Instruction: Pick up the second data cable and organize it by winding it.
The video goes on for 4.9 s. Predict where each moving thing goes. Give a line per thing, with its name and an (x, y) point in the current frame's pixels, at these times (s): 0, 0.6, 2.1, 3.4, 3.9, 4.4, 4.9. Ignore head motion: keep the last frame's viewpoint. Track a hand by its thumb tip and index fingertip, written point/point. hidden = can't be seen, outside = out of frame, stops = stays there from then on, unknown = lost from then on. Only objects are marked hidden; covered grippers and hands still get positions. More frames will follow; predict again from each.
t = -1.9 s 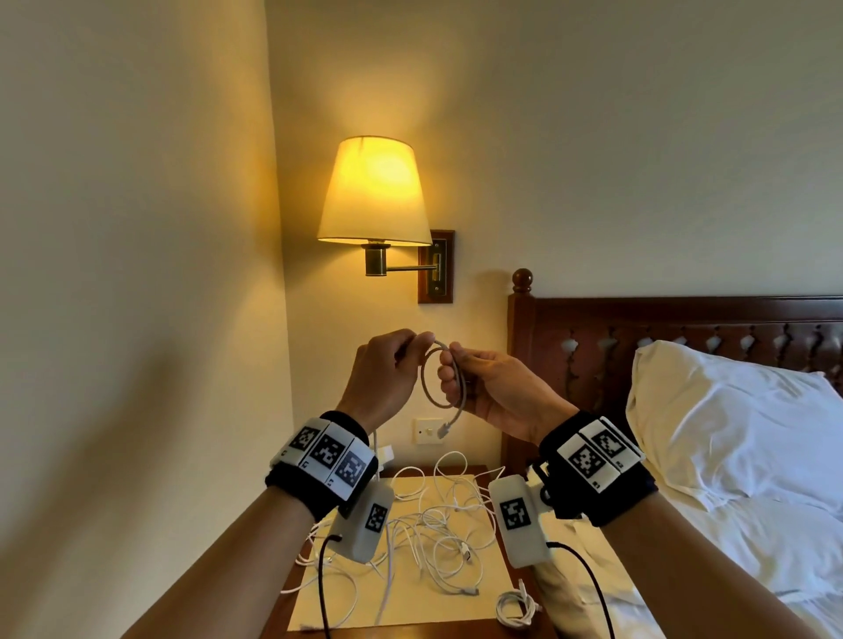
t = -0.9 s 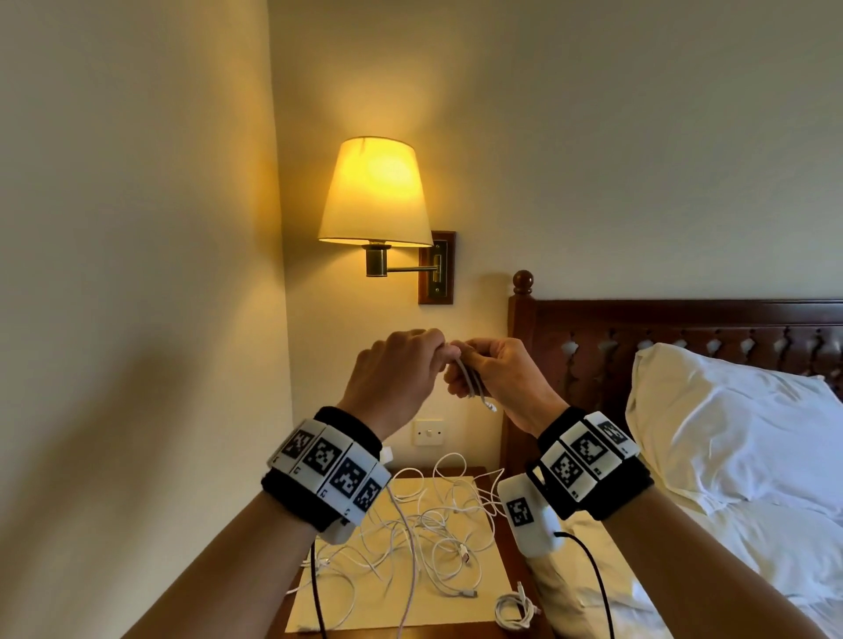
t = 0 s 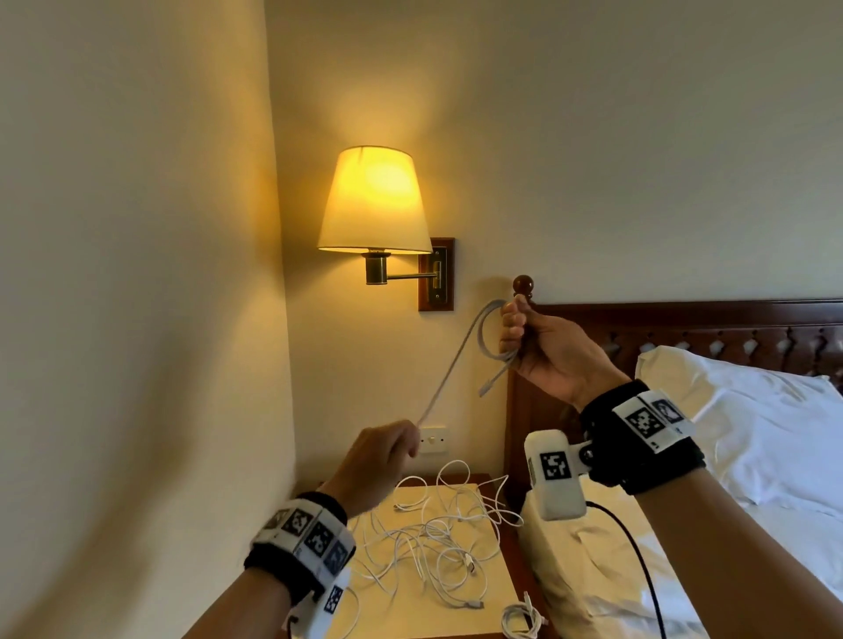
white data cable: (485, 337) (467, 373) (425, 376) (420, 366) (465, 352) (442, 380) (449, 381)
left hand: (413, 430)/(411, 460) (453, 344)/(445, 366) (405, 341)/(417, 373) (396, 332)/(412, 367) (366, 392)/(379, 405) (434, 349)/(434, 368) (409, 361)/(416, 366)
right hand: (518, 299)/(510, 308) (464, 341)/(452, 363) (459, 351)/(455, 354) (447, 364)/(423, 370) (498, 338)/(480, 344) (460, 357)/(444, 377) (466, 352)/(452, 375)

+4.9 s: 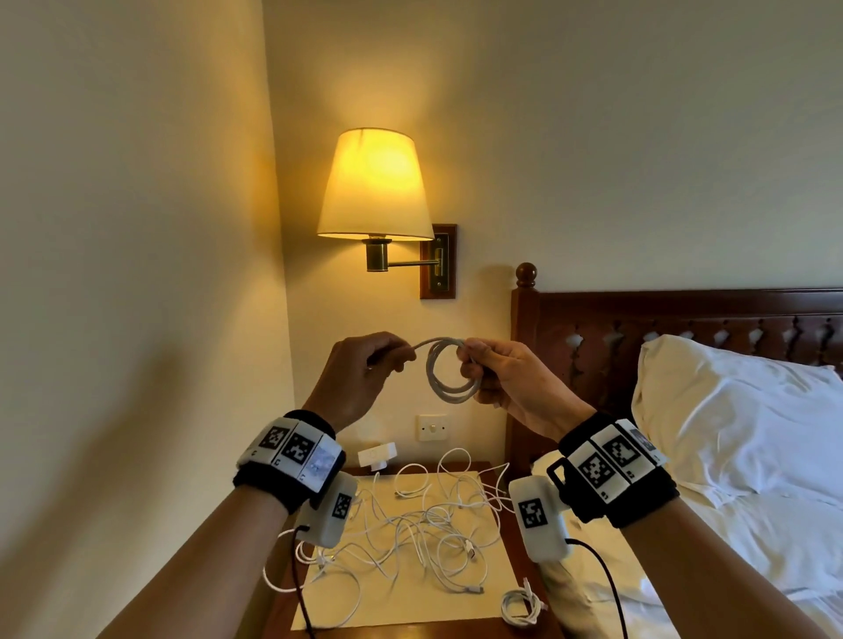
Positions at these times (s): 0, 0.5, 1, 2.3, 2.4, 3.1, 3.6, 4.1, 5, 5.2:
white data cable: (450, 369) (435, 365) (437, 357) (433, 366) (429, 359) (422, 337) (424, 351) (427, 359) (434, 364) (433, 382)
left hand: (410, 349)/(417, 354) (407, 355)/(410, 351) (430, 347)/(440, 360) (417, 332)/(425, 364) (408, 330)/(420, 360) (393, 327)/(414, 345) (402, 334)/(420, 352) (407, 347)/(420, 367) (409, 346)/(423, 373) (410, 360)/(430, 383)
right hand: (468, 339)/(453, 363) (460, 334)/(446, 354) (459, 333)/(442, 352) (448, 310)/(443, 310) (458, 314)/(449, 312) (457, 358)/(449, 362) (446, 358)/(430, 359) (437, 354)/(430, 329) (464, 351)/(464, 347) (460, 372)/(458, 367)

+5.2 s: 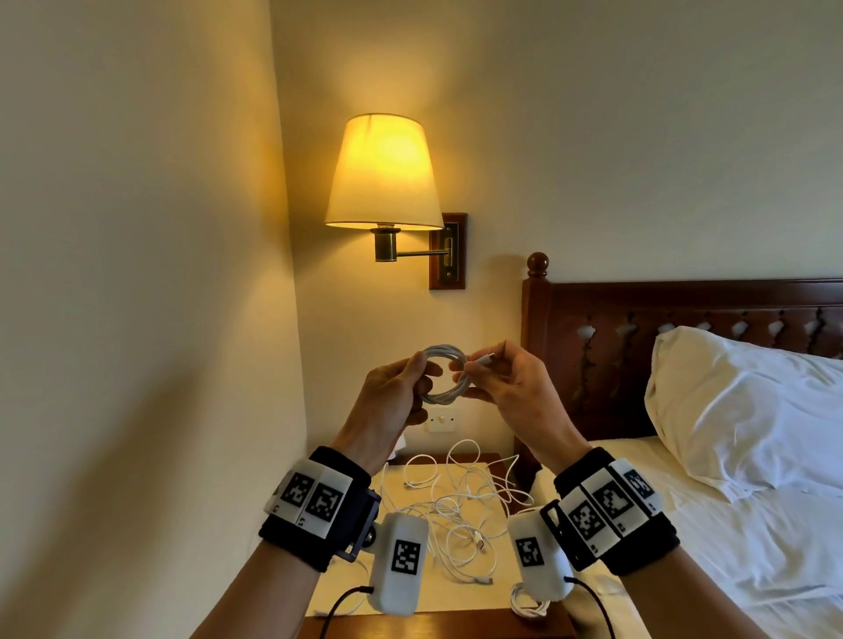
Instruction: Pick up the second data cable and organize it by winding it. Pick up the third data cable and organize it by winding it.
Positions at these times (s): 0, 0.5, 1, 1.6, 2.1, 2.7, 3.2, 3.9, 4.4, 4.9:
white data cable: (444, 374) (464, 461) hidden hidden (478, 599) stops
white data cable: hidden hidden (430, 532) (430, 532) (430, 532) hidden hidden (363, 300) (364, 219) (395, 272)
left hand: (420, 351)/(440, 375) (450, 468)/(456, 474) unknown
right hand: (472, 364)/(470, 359) (506, 491)/(519, 466) unknown

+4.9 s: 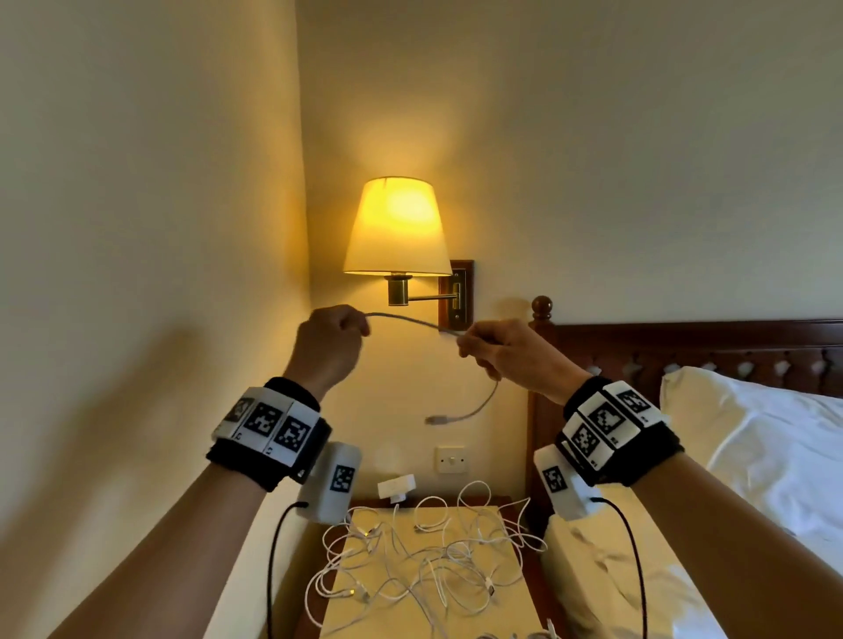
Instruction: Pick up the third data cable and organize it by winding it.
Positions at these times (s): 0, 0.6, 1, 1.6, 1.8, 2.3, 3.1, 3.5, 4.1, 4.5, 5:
white data cable: (411, 320) (414, 333) (392, 400) (441, 415) (448, 420) (427, 386) (443, 359) (422, 377) (431, 379) (419, 368) (426, 362)
left hand: (347, 326)/(372, 335) (402, 336)/(420, 348) (406, 365)/(417, 374) (448, 340)/(463, 350) (427, 320)/(443, 328) (311, 337)/(325, 332) (376, 350)/(384, 343) (355, 365)/(365, 386) (391, 376)/(389, 364) (385, 356)/(391, 383) (377, 409)/(388, 428)
right hand: (461, 338)/(457, 355) (456, 349)/(442, 337) (473, 315)/(461, 311) (454, 311)/(444, 309) (440, 343)/(421, 389) (469, 378)/(463, 407) (470, 341)/(471, 372) (478, 358)/(486, 389) (475, 364)/(476, 394) (466, 361)/(469, 390) (505, 319)/(495, 337)

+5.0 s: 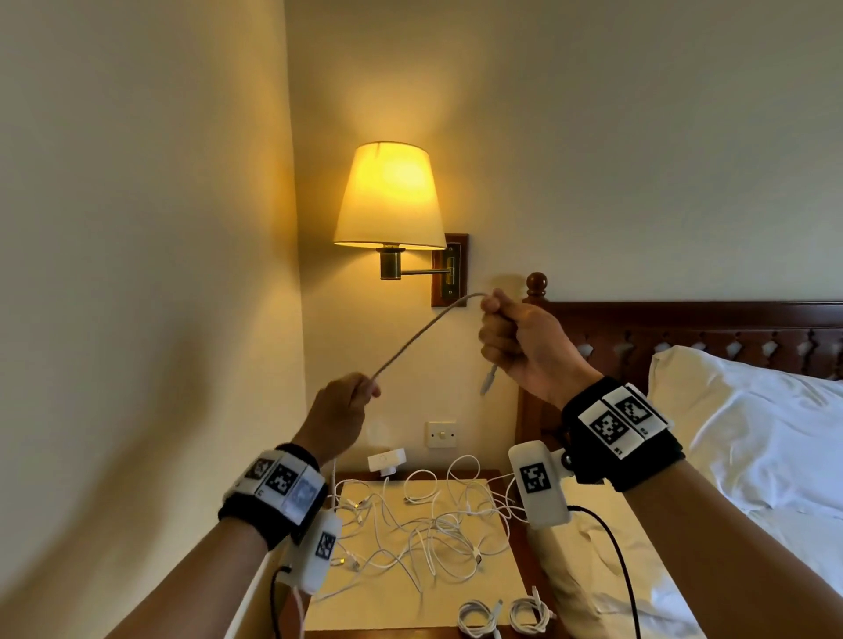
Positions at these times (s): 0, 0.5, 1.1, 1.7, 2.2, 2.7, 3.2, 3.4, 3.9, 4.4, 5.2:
white data cable: (419, 335) (452, 340) (445, 356) (469, 371) (466, 366) (448, 378) (472, 361) (467, 360) (452, 372) (433, 363) (443, 366)
left hand: (367, 383)/(379, 402) (437, 323)/(432, 358) (421, 306)/(418, 340) (452, 422)/(435, 456) (449, 335)/(434, 354) (438, 337)/(415, 376) (460, 433)/(444, 463) (466, 372)/(454, 402) (434, 339)/(447, 344) (415, 332)/(426, 357) (422, 340)/(432, 363)
right hand: (501, 291)/(491, 309) (465, 318)/(447, 339) (452, 330)/(438, 351) (470, 316)/(454, 330) (456, 336)/(440, 357) (462, 341)/(453, 353) (485, 313)/(467, 330) (467, 328)/(453, 349) (458, 332)/(443, 355) (460, 345)/(446, 354) (448, 361)/(467, 356)

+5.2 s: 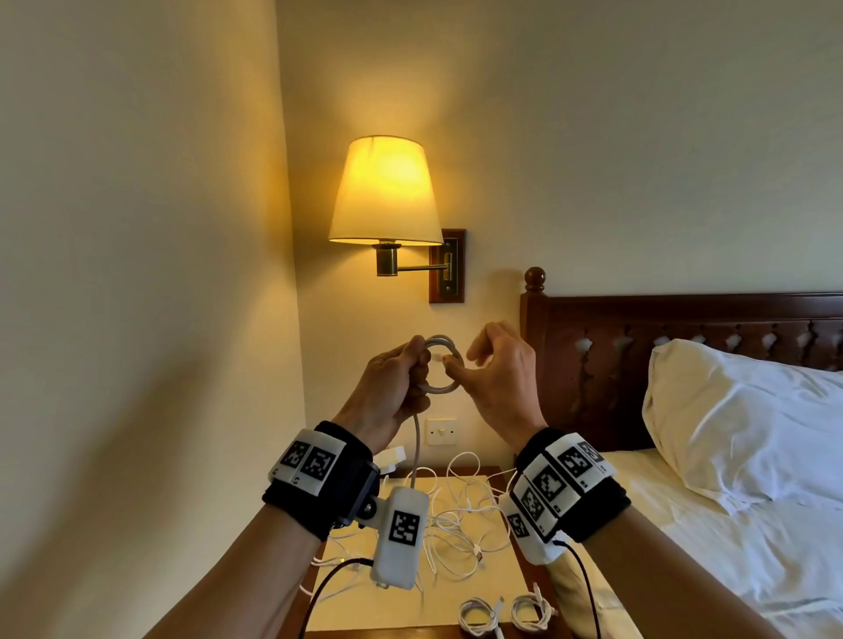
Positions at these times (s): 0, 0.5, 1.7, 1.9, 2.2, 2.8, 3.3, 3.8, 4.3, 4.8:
white data cable: (440, 364) (429, 362) (451, 365) (450, 366) (449, 356) (437, 352) (452, 342) (465, 343) (440, 375) (425, 348)
left hand: (418, 338)/(429, 362) (408, 329)/(418, 353) (444, 342)/(440, 358) (438, 340)/(435, 351) (401, 374)/(411, 385) (408, 342)/(419, 342) (418, 357)/(425, 353) (422, 427)/(426, 423) (433, 335)/(440, 366) (401, 320)/(416, 345)
right hand: (445, 359)/(464, 353) (456, 353)/(439, 373) (468, 340)/(449, 365) (469, 336)/(453, 365) (481, 321)/(466, 346) (467, 326)/(454, 346) (484, 319)/(467, 338) (487, 308)/(474, 333) (443, 333)/(444, 329) (430, 417)/(415, 407)

